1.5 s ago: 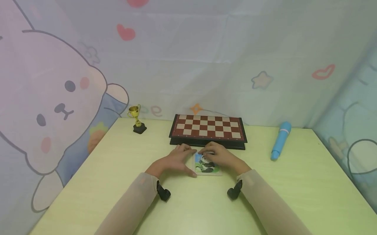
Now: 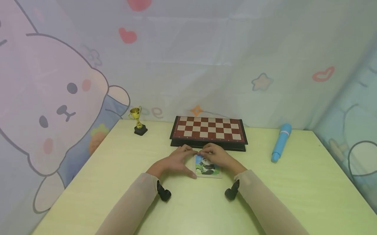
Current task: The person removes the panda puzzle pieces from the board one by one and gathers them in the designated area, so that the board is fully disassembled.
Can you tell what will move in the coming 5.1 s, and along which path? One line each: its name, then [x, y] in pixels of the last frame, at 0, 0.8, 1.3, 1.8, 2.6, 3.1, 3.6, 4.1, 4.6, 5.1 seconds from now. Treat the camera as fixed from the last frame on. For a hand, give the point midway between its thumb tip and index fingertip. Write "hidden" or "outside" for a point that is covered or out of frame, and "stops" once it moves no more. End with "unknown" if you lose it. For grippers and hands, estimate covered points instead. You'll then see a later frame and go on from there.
blue sky corner puzzle piece: [199, 158] [200, 156] [201, 157] [212, 154] [235, 157] stops
right hand: [198, 151] [197, 152] [200, 153] [209, 149] [231, 152] [231, 153] [228, 154] [207, 153] [201, 155] [200, 155]

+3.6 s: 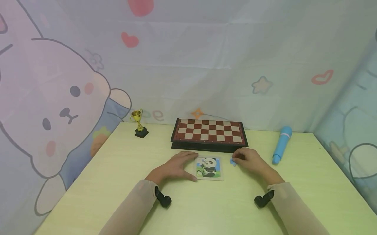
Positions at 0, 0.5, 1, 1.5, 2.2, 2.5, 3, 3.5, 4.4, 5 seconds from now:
panda face puzzle piece: [209, 161] [209, 161] [207, 160] [207, 160] [208, 161] [208, 161] [207, 160] [207, 160] [210, 158] [244, 162]
right hand: [229, 156] [207, 155] [201, 157] [201, 157] [203, 156] [203, 155] [201, 156] [202, 157] [206, 153] [238, 154]

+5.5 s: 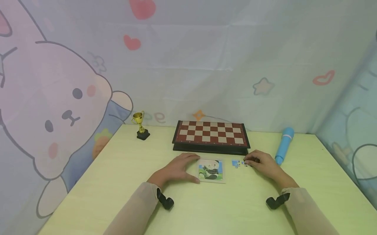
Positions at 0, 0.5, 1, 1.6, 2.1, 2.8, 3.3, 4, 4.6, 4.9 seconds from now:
panda ear corner puzzle piece: [219, 163] [219, 163] [219, 163] [220, 162] [220, 161] [219, 160] [221, 158] [238, 156] [256, 163] [257, 164]
right hand: [240, 158] [238, 155] [212, 162] [212, 163] [212, 163] [212, 158] [213, 156] [230, 153] [249, 155] [249, 157]

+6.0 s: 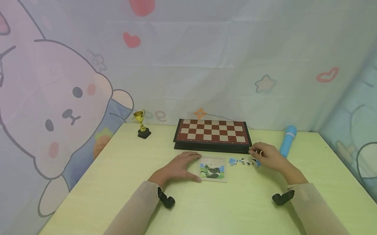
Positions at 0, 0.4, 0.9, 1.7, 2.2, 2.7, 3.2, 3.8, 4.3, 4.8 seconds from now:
blue and green bamboo puzzle piece: [204, 168] [204, 168] [204, 168] [204, 165] [204, 165] [204, 165] [204, 165] [211, 162] [231, 164] [235, 168]
right hand: [244, 151] [218, 155] [199, 163] [199, 163] [198, 162] [198, 164] [199, 163] [205, 157] [224, 160] [228, 164]

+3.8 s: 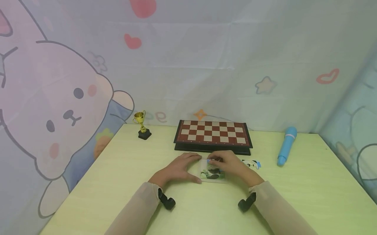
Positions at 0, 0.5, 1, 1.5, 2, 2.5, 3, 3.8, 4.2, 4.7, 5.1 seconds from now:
blue and green bamboo puzzle piece: [211, 163] [232, 165] [235, 169] [235, 169] [236, 169] [236, 169] hidden hidden hidden hidden hidden
right hand: [206, 158] [224, 161] [228, 165] [229, 166] [229, 166] [229, 165] [217, 164] [208, 164] stops

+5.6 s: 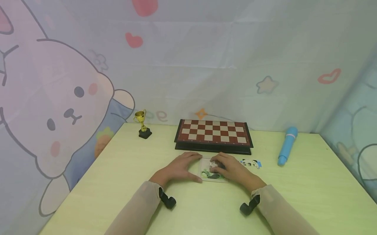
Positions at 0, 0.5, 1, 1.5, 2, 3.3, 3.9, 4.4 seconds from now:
black and white panda body puzzle piece: [214, 165] [214, 165] [215, 165] [228, 162] [248, 169] [248, 173] hidden hidden
right hand: [208, 163] [207, 164] [207, 162] [221, 160] [241, 163] [242, 163] [213, 166] [213, 166]

